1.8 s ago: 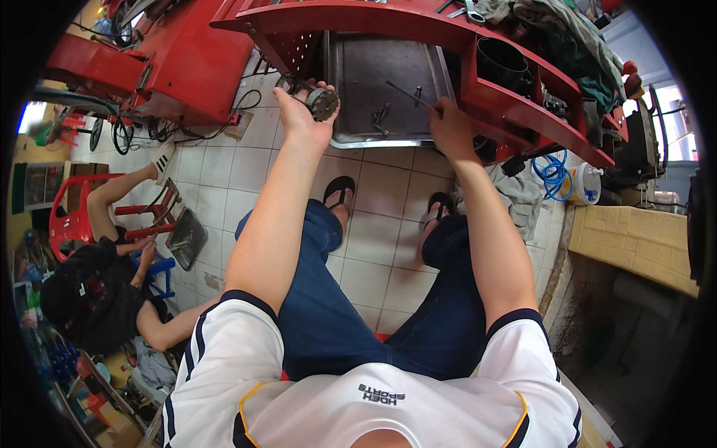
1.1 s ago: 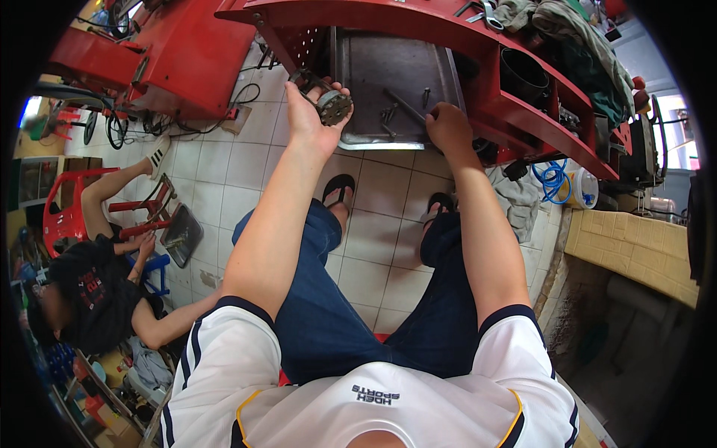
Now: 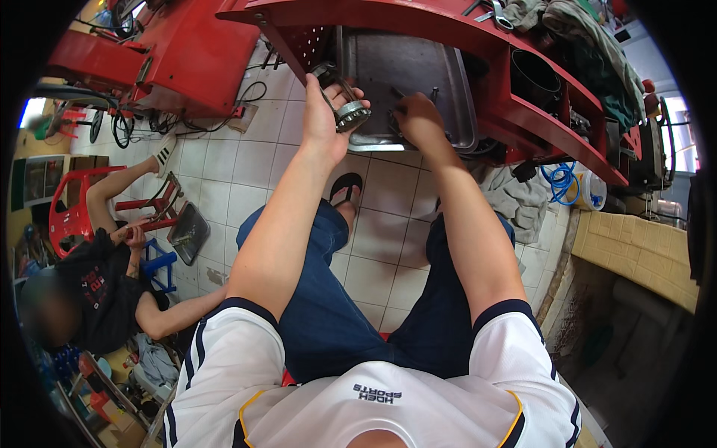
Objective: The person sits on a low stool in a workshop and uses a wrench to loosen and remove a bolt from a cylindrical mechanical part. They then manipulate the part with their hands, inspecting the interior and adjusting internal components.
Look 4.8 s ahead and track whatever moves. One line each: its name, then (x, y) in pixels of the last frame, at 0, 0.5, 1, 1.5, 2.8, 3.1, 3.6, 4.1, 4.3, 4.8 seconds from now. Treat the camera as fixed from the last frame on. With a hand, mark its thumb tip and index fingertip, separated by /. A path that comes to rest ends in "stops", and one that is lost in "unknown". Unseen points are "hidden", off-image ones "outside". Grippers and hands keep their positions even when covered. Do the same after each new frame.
cylindrical metal part with ring end: (341, 99) (355, 101) (409, 117) (415, 132) (398, 131) (410, 138) (415, 131) (413, 133) (420, 140) (418, 138)
short silver bolt: hidden hidden (452, 122) (459, 134) (452, 119) (444, 133) (432, 148) (423, 143) (431, 155) (427, 154)
left hand: (307, 76)/(350, 83) (329, 71)/(368, 86) (432, 142)/(416, 107) (435, 163)/(423, 121) (423, 131)/(407, 115) (431, 152)/(413, 123) (440, 164)/(410, 120) (435, 168)/(412, 120) (429, 172)/(423, 121) (420, 163)/(422, 111)
right hand: (395, 113)/(396, 106) (414, 93)/(417, 85) (461, 129)/(458, 116) (468, 139)/(464, 124) (460, 127)/(459, 121) (445, 148)/(454, 137) (434, 157)/(443, 143) (451, 149)/(449, 140) (457, 147)/(456, 137) (448, 150)/(452, 144)

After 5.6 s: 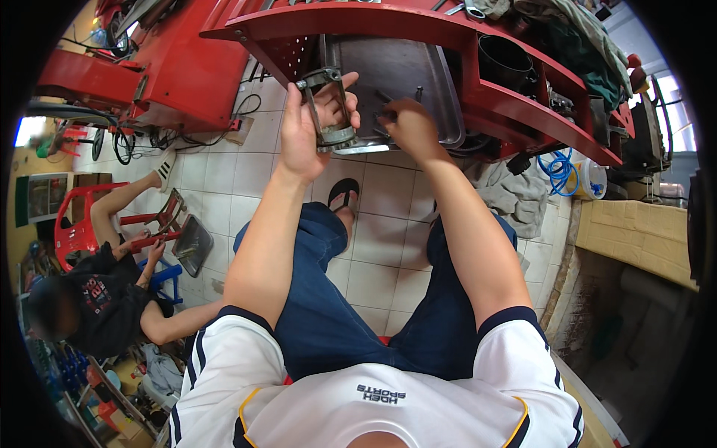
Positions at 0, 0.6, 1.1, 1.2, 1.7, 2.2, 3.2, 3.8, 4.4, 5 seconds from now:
cylindrical metal part with ring end: (327, 110) (346, 126) (355, 124) (361, 121) (391, 144) (386, 143) (397, 149) (395, 148) stops
short silver bolt: (367, 136) (333, 126) (351, 136) (359, 133) (395, 154) (389, 153) (402, 154) (399, 154) (399, 153) (394, 150)
left hand: (285, 82)/(357, 78) (315, 118)/(369, 105) (349, 148)/(349, 114) (361, 147)/(355, 116) (407, 176)/(367, 132) (394, 171)/(370, 139) (409, 172)/(387, 143) (412, 169)/(388, 159) (413, 173)/(384, 171) (404, 167)/(392, 164)
right hand: (384, 119)/(386, 112) (377, 115)/(383, 107) (389, 141)/(384, 135) (386, 147)/(379, 140) (399, 139)/(390, 138) (396, 141)/(386, 137) (401, 148)/(392, 141) (403, 149)/(394, 141) (404, 147)/(395, 142) (398, 148)/(390, 142)

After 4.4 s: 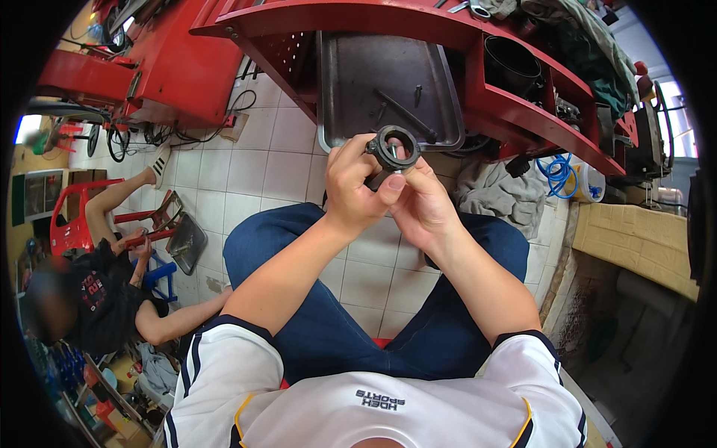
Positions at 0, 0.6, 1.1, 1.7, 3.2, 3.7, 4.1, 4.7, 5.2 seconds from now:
cylindrical metal part with ring end: (392, 153) (388, 151) (387, 148) (368, 140) (392, 144) (400, 149) (405, 157) stops
short silver bolt: (395, 157) (391, 154) (389, 151) (370, 143) hidden hidden hidden hidden (416, 173)
left hand: (411, 179)/(380, 175) (401, 173)/(388, 167) (403, 169)/(385, 167) (379, 161)/(381, 158) (419, 163)/(386, 141) (421, 178)/(391, 146) (423, 184)/(395, 144) (417, 187)/(385, 149) (421, 183)/(397, 146)
right hand: (402, 151)/(392, 145) (395, 152)/(387, 145) (402, 151)/(388, 143) (395, 166)/(369, 138) (408, 135)/(394, 134) (412, 139)/(401, 142) (413, 146)/(401, 149) (407, 150)/(402, 147) (419, 143)/(413, 135)

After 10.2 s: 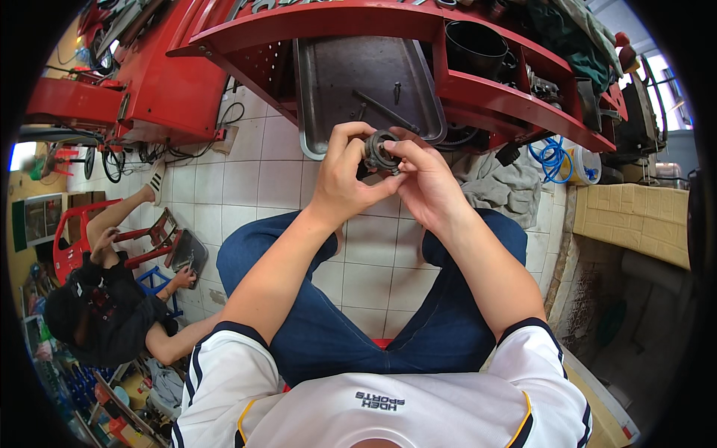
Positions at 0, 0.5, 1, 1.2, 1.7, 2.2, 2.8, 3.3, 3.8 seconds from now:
cylindrical metal part with ring end: (380, 153) (379, 153) (381, 157) (379, 155) (321, 120) (302, 128) (282, 128) (258, 140) (232, 206)
rectangular steel tray: (369, 94) (369, 94) (369, 94) (369, 94) (367, 95) (367, 122) (353, 117) (353, 109) (353, 109)
left hand: (396, 175)/(374, 150) (396, 182)/(376, 152) (397, 186)/(375, 154) (395, 185)/(374, 152) (339, 115)/(327, 105) (314, 106)/(311, 109) (286, 103)/(288, 107) (253, 112)/(258, 112) (222, 189)/(220, 176)
right hand: (392, 143)/(390, 131) (393, 143)/(388, 131) (386, 145)/(387, 133) (396, 136)/(387, 133) (437, 122)/(433, 119) (418, 187)/(407, 183) (389, 138)/(365, 131) (352, 206)/(346, 208) (379, 182)/(391, 172)

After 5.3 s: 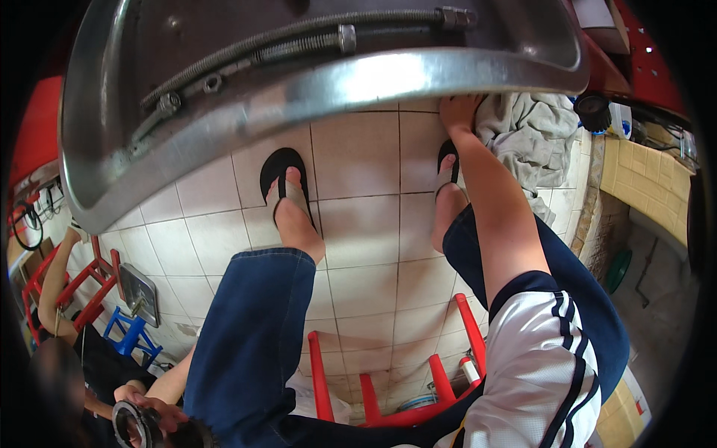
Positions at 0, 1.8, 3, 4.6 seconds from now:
right hand: (445, 85)/(465, 78) (434, 65)/(449, 46) (490, 170)/(490, 157) (332, 81)/(332, 48)

